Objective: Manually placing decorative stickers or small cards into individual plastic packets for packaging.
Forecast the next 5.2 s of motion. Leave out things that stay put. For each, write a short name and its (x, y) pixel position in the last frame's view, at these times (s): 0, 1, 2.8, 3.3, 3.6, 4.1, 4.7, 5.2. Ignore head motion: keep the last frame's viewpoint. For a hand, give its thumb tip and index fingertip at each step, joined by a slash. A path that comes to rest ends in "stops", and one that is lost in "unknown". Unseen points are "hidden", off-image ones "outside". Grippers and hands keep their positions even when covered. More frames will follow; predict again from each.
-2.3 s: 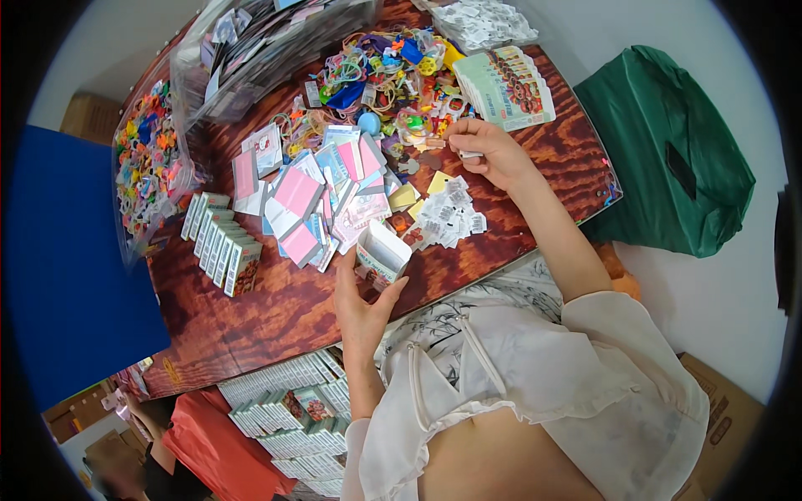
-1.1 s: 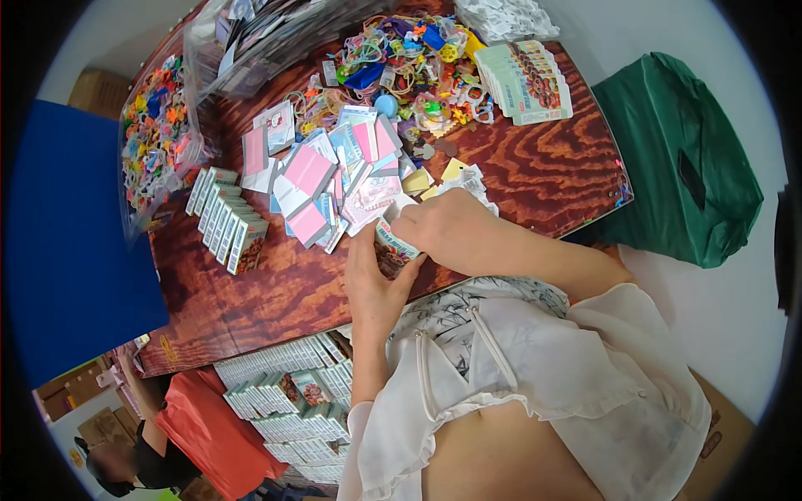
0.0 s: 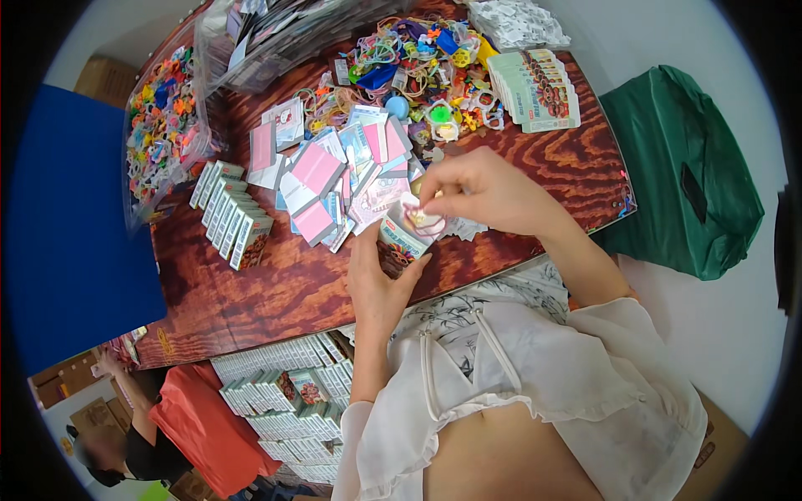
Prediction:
small green printed carton: (405, 242) (397, 239) (383, 239) (385, 241) (381, 244) (377, 242) (396, 241) (378, 240)
pink and white cartoon card: (422, 215) (396, 215) (382, 236) (384, 239) (381, 241) (377, 238) hidden hidden
small yellow-backed sticker: (425, 185) (425, 185) (425, 185) (425, 185) (432, 187) (428, 201) (421, 229) (373, 235)
left hand: (422, 261)/(381, 224) (416, 254)/(373, 222) (411, 251)/(359, 225) (413, 258)/(364, 226) (409, 260)/(357, 229) (406, 259)/(357, 230) (417, 257)/(371, 224) (412, 253)/(355, 228)
right hand: (430, 206)/(432, 202) (407, 217)/(388, 206) (472, 169)/(469, 161) (449, 182)/(455, 174) (434, 191)/(438, 172) (453, 193)/(464, 186) (427, 218)/(420, 212) (410, 241)/(402, 223)

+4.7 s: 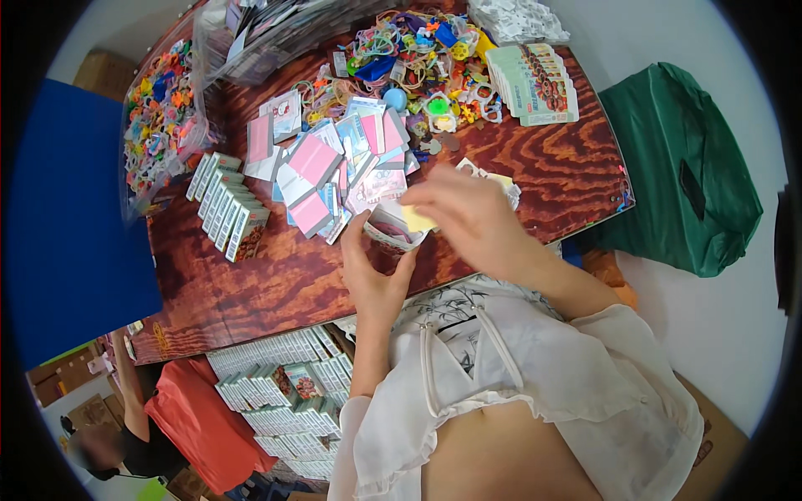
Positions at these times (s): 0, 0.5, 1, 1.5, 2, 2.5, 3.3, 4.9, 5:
small green printed carton: (392, 233) (373, 232) (411, 241) (419, 250) (426, 255) (424, 256) (279, 242) (254, 241) (254, 241)
small yellow-backed sticker: (417, 218) (370, 226) hidden hidden hidden hidden hidden hidden hidden
left hand: (413, 249)/(367, 216) (408, 245)/(352, 219) (410, 251)/(372, 212) (408, 253)/(378, 224) (416, 260)/(386, 225) (414, 258)/(383, 225) (271, 250)/(258, 229) (132, 235)/(62, 162) (137, 226)/(66, 151)
right hand: (424, 208)/(417, 202) (407, 232)/(399, 213) (427, 213)/(412, 201) (425, 224)/(421, 217) (421, 225)/(425, 220) (423, 228)/(426, 225) (422, 231)/(410, 217) unknown

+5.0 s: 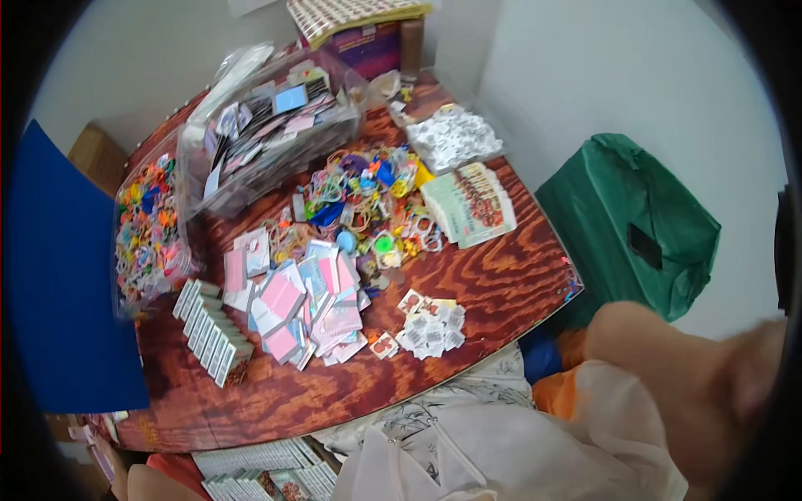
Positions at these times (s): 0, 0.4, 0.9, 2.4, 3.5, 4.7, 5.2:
small green printed carton: (479, 203) (479, 203) (477, 201) (372, 374) (383, 383) (359, 372) (319, 383)
left hand: (155, 361)/(104, 308) (146, 372)/(83, 326) (330, 373)/(283, 330) (381, 386)/(379, 364) (370, 387)/(342, 358) (379, 382)/(318, 334) (355, 382)/(301, 361)
right hand: (695, 413)/(725, 408) (486, 229)/(476, 194) (484, 237)/(483, 227) (387, 369)/(372, 360) (387, 370)/(379, 361) (372, 338)/(365, 335) (341, 348)/(333, 343)

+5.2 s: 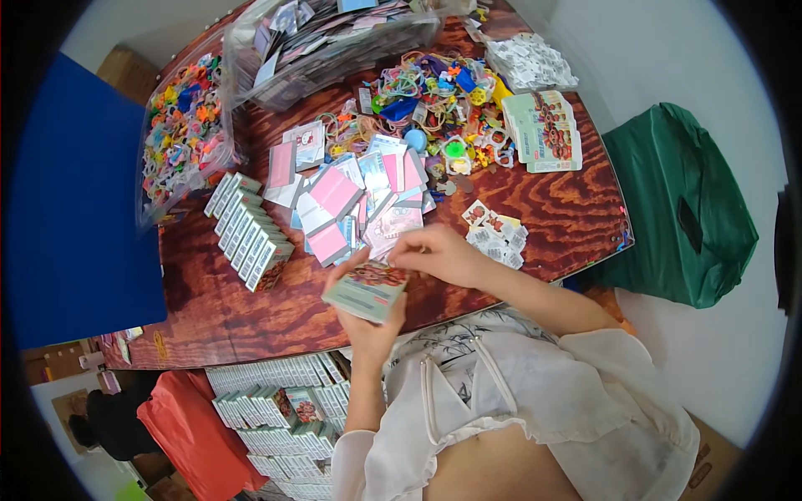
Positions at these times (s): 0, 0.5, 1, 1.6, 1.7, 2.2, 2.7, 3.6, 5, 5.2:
small green printed carton: (368, 289) (366, 288) (378, 275) (389, 278) (383, 276) (390, 273) (398, 257) (395, 265) (433, 258) (436, 258)
purple illustrated card packet: hidden hidden (395, 209) (412, 251) (405, 249) (401, 252) (399, 255) (395, 263) hidden hidden
small yellow plastic toy: hidden hidden hidden hidden hidden hidden hidden hidden (472, 199) (442, 244)
small white sachet: hidden hidden hidden hidden hidden hidden (515, 233) (515, 234) (511, 207) (509, 194)
left hand: (409, 292)/(352, 263) (395, 308)/(353, 273) (397, 299)/(356, 266) (391, 298)/(362, 257) (391, 296)/(360, 254) (397, 290)/(368, 249) (408, 285)/(372, 244) (404, 295)/(370, 253) (437, 285)/(408, 243) (442, 280)/(416, 236)
right hand: (397, 253)/(388, 247) (366, 205)/(350, 200) (408, 206)/(399, 193) (432, 238)/(437, 235) (427, 237)/(434, 234) (411, 261)/(415, 257) (514, 237)/(514, 228) (504, 218)/(502, 217) (481, 214)/(481, 203) (459, 253)/(452, 235)

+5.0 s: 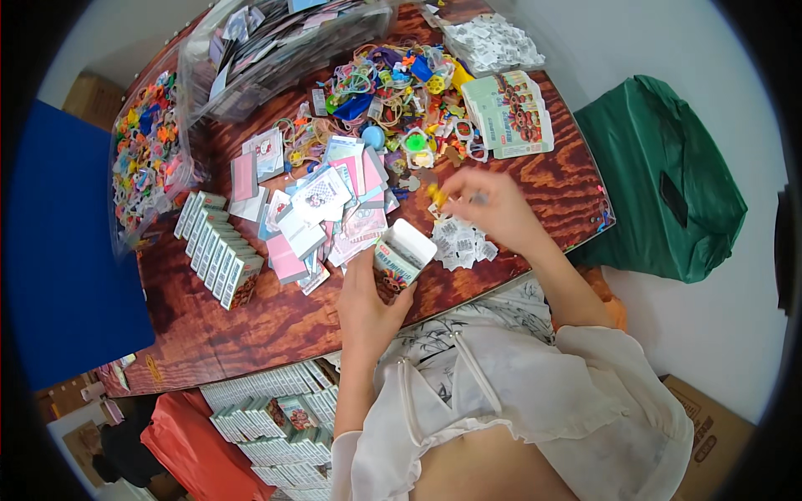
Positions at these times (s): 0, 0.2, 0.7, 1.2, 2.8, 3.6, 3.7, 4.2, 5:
small green printed carton: (401, 258) (404, 257) (393, 255) (389, 257) (372, 267) (410, 266) (410, 265) (400, 264) (404, 261)
small yellow plastic toy: (436, 194) (408, 244) hidden hidden hidden hidden hidden hidden hidden
small white sachet: (477, 198) (474, 185) (464, 150) (453, 113) hidden (425, 230) (418, 232) (404, 237) (417, 252)
small pale plastic trinket: hidden hidden hidden (406, 120) (415, 174) hidden hidden hidden hidden
left hand: (408, 286)/(374, 245) (413, 280)/(381, 237) (407, 281)/(368, 240) (402, 283)/(362, 242) (388, 285)/(347, 256) (416, 292)/(382, 251) stops
right hand: (446, 208)/(446, 197) (427, 252)/(418, 233) (406, 150)/(407, 149) (416, 126)/(419, 126) (426, 178)/(422, 180) (427, 199)/(385, 212) (424, 202)/(382, 214) (410, 240)/(395, 214) (428, 256)/(419, 239)

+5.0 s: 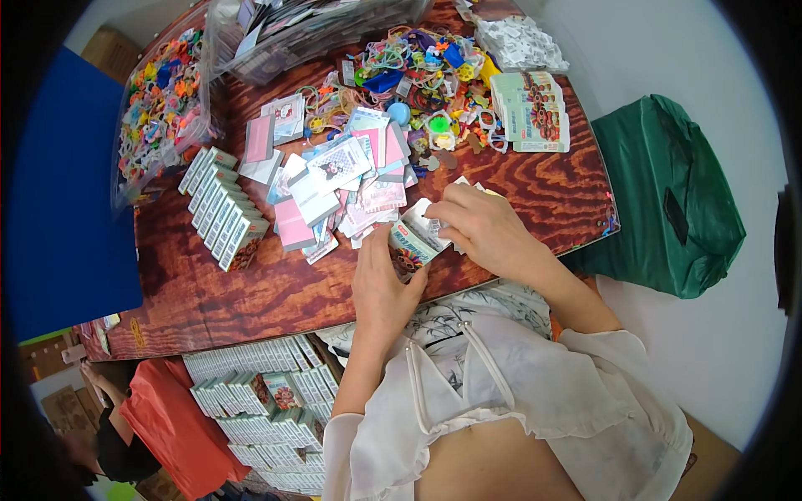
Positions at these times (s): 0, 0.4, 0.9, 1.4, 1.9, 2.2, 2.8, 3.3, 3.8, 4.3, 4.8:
small green printed carton: (416, 239) (420, 239) (411, 246) (405, 240) (401, 247) (399, 247) (380, 238) (417, 265) (422, 264) (419, 268) (400, 264)
small cartoon picture sticker: (459, 189) (459, 189) (459, 189) (459, 189) (458, 184) (416, 232) hidden hidden hidden hidden hidden
left hand: (422, 267)/(390, 225) (424, 267)/(393, 225) (422, 268)/(390, 225) (419, 267)/(380, 226) (416, 270)/(379, 230) (416, 265)/(377, 229) (408, 260)/(360, 234) (406, 269)/(386, 237) (409, 272)/(383, 234) (405, 272)/(391, 233) (377, 268)/(373, 240)
right hand: (443, 234)/(436, 216) (445, 225)/(446, 218) (434, 242)/(424, 233) (470, 192)/(468, 176) (465, 186)/(471, 180) (434, 231)/(441, 226) (412, 247)/(402, 229) (429, 231)/(421, 221) (417, 236)/(418, 231) (429, 252)/(419, 242) (418, 244)/(408, 236)

